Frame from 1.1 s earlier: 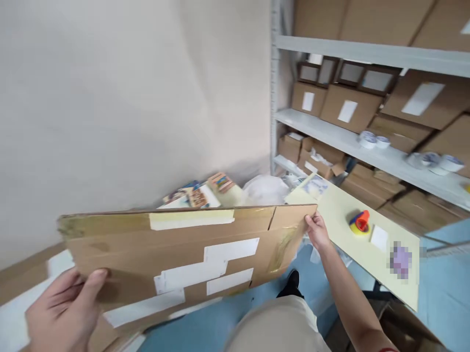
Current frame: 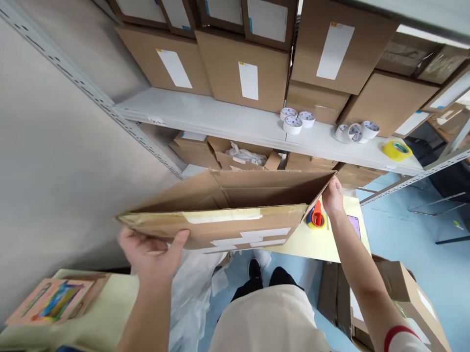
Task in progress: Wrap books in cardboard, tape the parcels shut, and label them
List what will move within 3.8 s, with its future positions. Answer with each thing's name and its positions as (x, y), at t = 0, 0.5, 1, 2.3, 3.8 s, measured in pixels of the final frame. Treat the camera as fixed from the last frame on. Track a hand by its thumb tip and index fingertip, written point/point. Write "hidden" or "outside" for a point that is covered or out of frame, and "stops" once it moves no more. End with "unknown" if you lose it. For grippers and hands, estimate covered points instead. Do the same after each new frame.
brown cardboard box with white labels: (231, 210) (248, 208) (253, 200) (256, 205) (258, 199)
left hand: (188, 226)/(144, 220) (213, 224)/(178, 220) (225, 217)/(196, 213) (185, 221)/(167, 203) unknown
right hand: (331, 177)/(323, 177) (321, 167)/(314, 172) (312, 167)/(305, 158) (294, 180)/(296, 167) (302, 217)/(295, 192)

